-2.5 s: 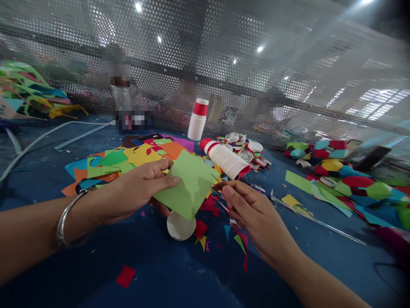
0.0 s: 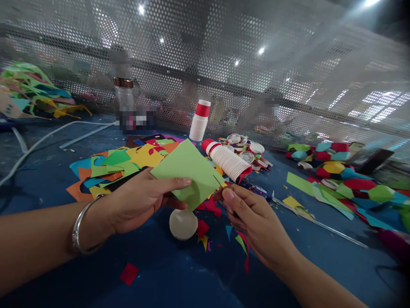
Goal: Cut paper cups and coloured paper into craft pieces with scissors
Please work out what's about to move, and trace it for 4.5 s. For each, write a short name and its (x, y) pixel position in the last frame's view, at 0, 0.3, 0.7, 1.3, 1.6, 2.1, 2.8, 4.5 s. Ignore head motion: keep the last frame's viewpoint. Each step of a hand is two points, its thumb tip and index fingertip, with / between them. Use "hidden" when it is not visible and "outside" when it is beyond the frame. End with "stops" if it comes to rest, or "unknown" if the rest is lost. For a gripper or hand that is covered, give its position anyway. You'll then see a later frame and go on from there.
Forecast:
light green paper sheet: (188, 175) (191, 176) (191, 178) (193, 182) (194, 183) (197, 192) (197, 198) (205, 216)
small thread snips: (222, 187) (222, 190) (222, 192) (221, 192) (222, 193) (221, 193) (219, 194) (219, 196)
left hand: (198, 178)/(201, 177) (199, 180)/(204, 176) (201, 182)/(206, 175) (202, 188)/(206, 187) (205, 191)/(205, 189) (209, 200)/(205, 196) (197, 185)/(196, 185) (202, 199)/(200, 205)
right hand: (223, 188)/(225, 209) (221, 190)/(224, 210) (221, 193)/(227, 213) (222, 192)/(230, 215) (222, 193)/(229, 218) (221, 194)/(233, 219) (221, 192)/(225, 217) (216, 197)/(207, 212)

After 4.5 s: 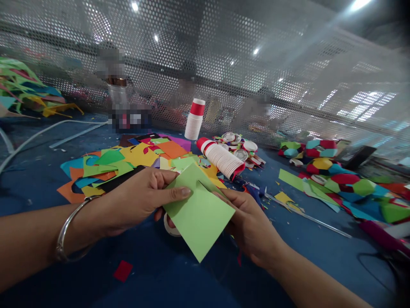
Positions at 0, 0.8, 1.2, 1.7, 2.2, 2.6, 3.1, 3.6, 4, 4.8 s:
light green paper sheet: (198, 211) (196, 214) (198, 218) (194, 223) (198, 230) (198, 237) (175, 239) (116, 177) stops
small thread snips: (211, 192) (209, 193) (210, 195) (208, 196) (209, 196) (207, 195) (203, 193) (208, 187) (208, 187) (210, 183)
narrow green paper strip: hidden hidden hidden hidden hidden hidden (208, 192) (191, 196) (199, 199) (196, 169)
cut-off white paper cup bottom: (170, 226) (170, 226) (170, 226) (170, 226) (170, 226) (170, 226) (170, 226) (170, 226) (181, 199) (204, 218)
left hand: (195, 195)/(194, 201) (196, 181)/(191, 199) (198, 186)/(193, 201) (199, 191)/(202, 209) (201, 199)/(200, 213) (202, 197)/(198, 217) (190, 198)/(177, 217) (181, 188)/(182, 177) (182, 198)/(183, 194) (188, 182)/(185, 173)
right hand: (208, 193)/(201, 208) (206, 195)/(193, 205) (207, 194)/(206, 214) (205, 197)/(203, 215) (206, 197)/(210, 220) (204, 197)/(205, 216) (204, 195)/(206, 219) (208, 188)/(211, 208) (211, 184)/(210, 202) (211, 184)/(215, 202)

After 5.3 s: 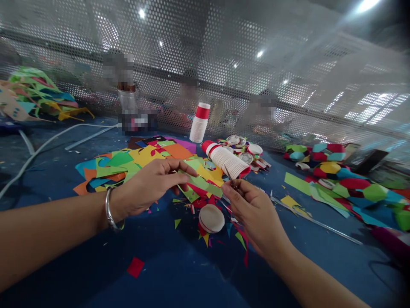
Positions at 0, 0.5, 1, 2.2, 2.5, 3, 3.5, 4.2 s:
small thread snips: (231, 181) (230, 185) (225, 185) (226, 184) (229, 191) (228, 194) (229, 193) (230, 188)
narrow green paper strip: (205, 185) (201, 181) (196, 179) (197, 182) (193, 176) (197, 180) (198, 182) (187, 180)
left hand: (192, 178)/(197, 178) (197, 180)/(198, 169) (200, 177)/(195, 181) (198, 183)/(193, 177) (192, 177)/(192, 174) (191, 179)/(197, 178) (187, 181)/(197, 181) (197, 190)/(195, 189)
right hand: (221, 183)/(222, 187) (219, 188)/(221, 192) (225, 183)/(221, 201) (227, 182)/(223, 204) (227, 183)/(224, 202) (225, 187)/(221, 208) (227, 183)/(221, 208) (229, 182)/(225, 204)

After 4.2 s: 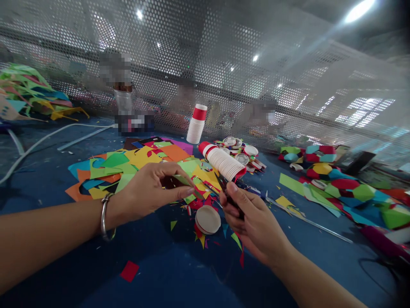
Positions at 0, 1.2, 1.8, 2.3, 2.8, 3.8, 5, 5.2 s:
small thread snips: (226, 189) (209, 194) (208, 191) (211, 192) (213, 191) (213, 195) (225, 185) (226, 188)
narrow green paper strip: (183, 181) (203, 222) (197, 224) (197, 209) (205, 210) (210, 219) (203, 217) (197, 217)
left hand: (194, 191)/(191, 190) (217, 211)/(197, 220) (214, 213)/(203, 218) (211, 204)/(201, 212) (207, 199)/(207, 210) (210, 214)/(214, 214) (199, 212)/(208, 217) (199, 206)/(206, 210)
right hand: (226, 183)/(222, 205) (207, 196)/(215, 220) (210, 192)/(217, 218) (211, 193)/(215, 217) (216, 187)/(217, 212) (213, 189)/(219, 216) (213, 191)/(221, 201) (213, 191)/(219, 200)

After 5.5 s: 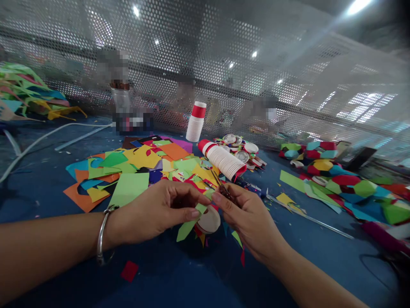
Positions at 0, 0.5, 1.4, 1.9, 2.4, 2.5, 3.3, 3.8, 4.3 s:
small thread snips: (223, 189) (213, 187) (214, 186) (226, 192) (216, 193) (212, 190) (206, 198) stops
narrow green paper strip: (194, 216) (196, 208) (198, 196) (190, 189) (187, 177) (188, 177) (192, 176) stops
right hand: (210, 192)/(215, 201) (215, 187)/(222, 208) (214, 189)/(217, 205) (212, 192)/(214, 198) (207, 195)/(209, 205) (207, 194)/(210, 210) (205, 199)/(212, 220) stops

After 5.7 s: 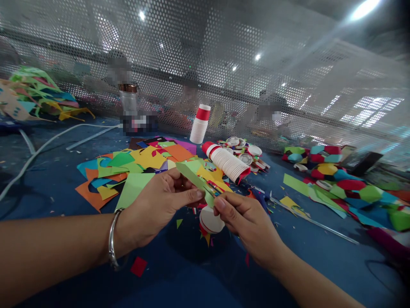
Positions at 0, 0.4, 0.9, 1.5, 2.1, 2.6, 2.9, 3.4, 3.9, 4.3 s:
small thread snips: (217, 190) (214, 190) (215, 191) (215, 189) (216, 186) (228, 189) (232, 190) (221, 188) (220, 195) (220, 195)
narrow green paper strip: (196, 182) (196, 182) (193, 184) (193, 186) (200, 181) (214, 194) (209, 208) (198, 190) (204, 200) (204, 202)
left hand: (216, 195)/(205, 180) (216, 193)/(203, 186) (217, 193)/(213, 193) (213, 192)/(210, 196) (204, 190)/(198, 182) (211, 211)/(210, 185) (214, 221)/(219, 198) (206, 204)/(215, 173) (207, 216)/(219, 182) (204, 218)/(221, 185)
right hand: (215, 199)/(216, 219) (215, 198)/(216, 219) (214, 197)/(216, 218) (214, 192)/(218, 216) (220, 185)/(220, 204) (217, 192)/(218, 199) (220, 189)/(222, 197) (221, 190)/(221, 210) (212, 199)/(215, 219) (212, 201)/(217, 221)

